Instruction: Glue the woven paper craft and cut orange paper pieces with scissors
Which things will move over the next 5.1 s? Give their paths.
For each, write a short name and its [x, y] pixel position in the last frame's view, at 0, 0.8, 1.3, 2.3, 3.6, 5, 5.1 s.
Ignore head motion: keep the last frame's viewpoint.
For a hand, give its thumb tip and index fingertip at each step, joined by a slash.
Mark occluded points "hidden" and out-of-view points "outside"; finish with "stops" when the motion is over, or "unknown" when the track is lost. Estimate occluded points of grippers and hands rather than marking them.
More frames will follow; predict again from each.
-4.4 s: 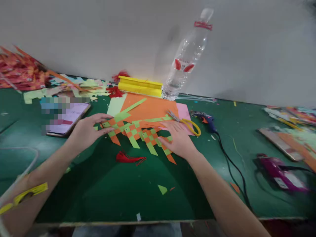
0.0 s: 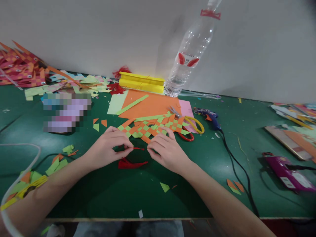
blue hot glue gun: [211, 116] [206, 114] [210, 115] [210, 114] [140, 105] [130, 111] [130, 111]
short red string: [138, 149] [115, 127] [110, 130] [109, 132] [110, 130] [110, 133] [110, 132]
left hand: [131, 147]/[131, 150] [111, 126]/[110, 127] [104, 131]/[103, 132] [105, 133]/[104, 135] stops
right hand: [150, 148]/[150, 151] [204, 115]/[202, 113] [210, 116]/[209, 112] [205, 119]/[218, 118] [149, 117]/[151, 103] [139, 123]/[142, 109] [139, 123]/[141, 109]

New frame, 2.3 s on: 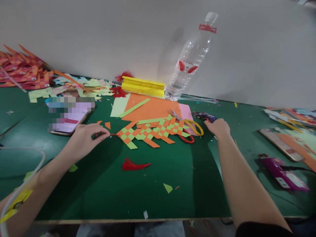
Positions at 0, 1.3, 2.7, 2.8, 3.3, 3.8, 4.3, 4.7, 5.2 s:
blue hot glue gun: [208, 118] [146, 109] [136, 115] stops
right hand: [204, 122]/[216, 121] [152, 120]/[154, 107] [142, 126]/[145, 112] [142, 125]/[145, 112] [143, 125]/[144, 112] [144, 125]/[144, 113] stops

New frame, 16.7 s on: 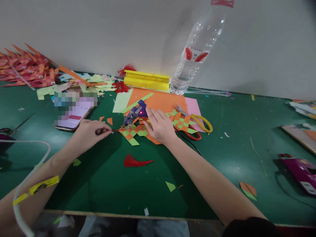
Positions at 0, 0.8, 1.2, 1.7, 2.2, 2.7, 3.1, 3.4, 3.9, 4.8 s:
blue hot glue gun: [136, 112] [138, 110] [136, 112] [139, 111] [136, 112] [137, 111] [139, 108] [141, 106] [145, 105] [178, 98]
left hand: [112, 132]/[109, 133] [111, 132]/[109, 133] [111, 132]/[109, 133] [111, 132]/[109, 133] [112, 132]/[109, 133] [112, 132]/[109, 133] [112, 132]/[109, 133] [112, 133]/[110, 132] [110, 127]/[109, 126] [106, 126]/[107, 127]
right hand: [144, 122]/[145, 109] [144, 122]/[146, 108] [143, 122]/[145, 110] [146, 122]/[147, 107] [143, 122]/[145, 109] [144, 122]/[145, 109] [146, 120]/[148, 105] [147, 119]/[150, 103] [149, 116]/[154, 100] [179, 111]/[188, 96]

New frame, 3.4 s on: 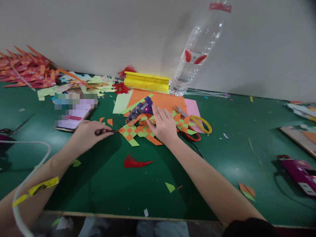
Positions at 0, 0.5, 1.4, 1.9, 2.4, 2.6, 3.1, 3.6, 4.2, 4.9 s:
blue hot glue gun: [142, 107] [145, 106] [177, 99] [222, 104] [227, 114] [225, 114] [222, 116] [225, 118] stops
scissors with yellow and red handles: [190, 122] [190, 122] [190, 122] [190, 122] [190, 122] [190, 122] [190, 122] [194, 122] [211, 117] [188, 110]
left hand: [112, 134]/[110, 133] [110, 128]/[109, 127] [107, 127]/[107, 128] [107, 127]/[108, 129] [107, 128]/[107, 129] [107, 128]/[107, 129] [108, 129]/[108, 131] [108, 129]/[108, 130] [108, 129]/[109, 130] [104, 125]/[105, 125]
right hand: [147, 120]/[150, 104] [149, 117]/[154, 101] [179, 112]/[187, 97] [215, 115]/[230, 106] [221, 118]/[234, 117] [219, 118]/[230, 116] [219, 116]/[226, 112] [198, 126]/[201, 131] [224, 119]/[223, 117] [195, 116]/[196, 117]

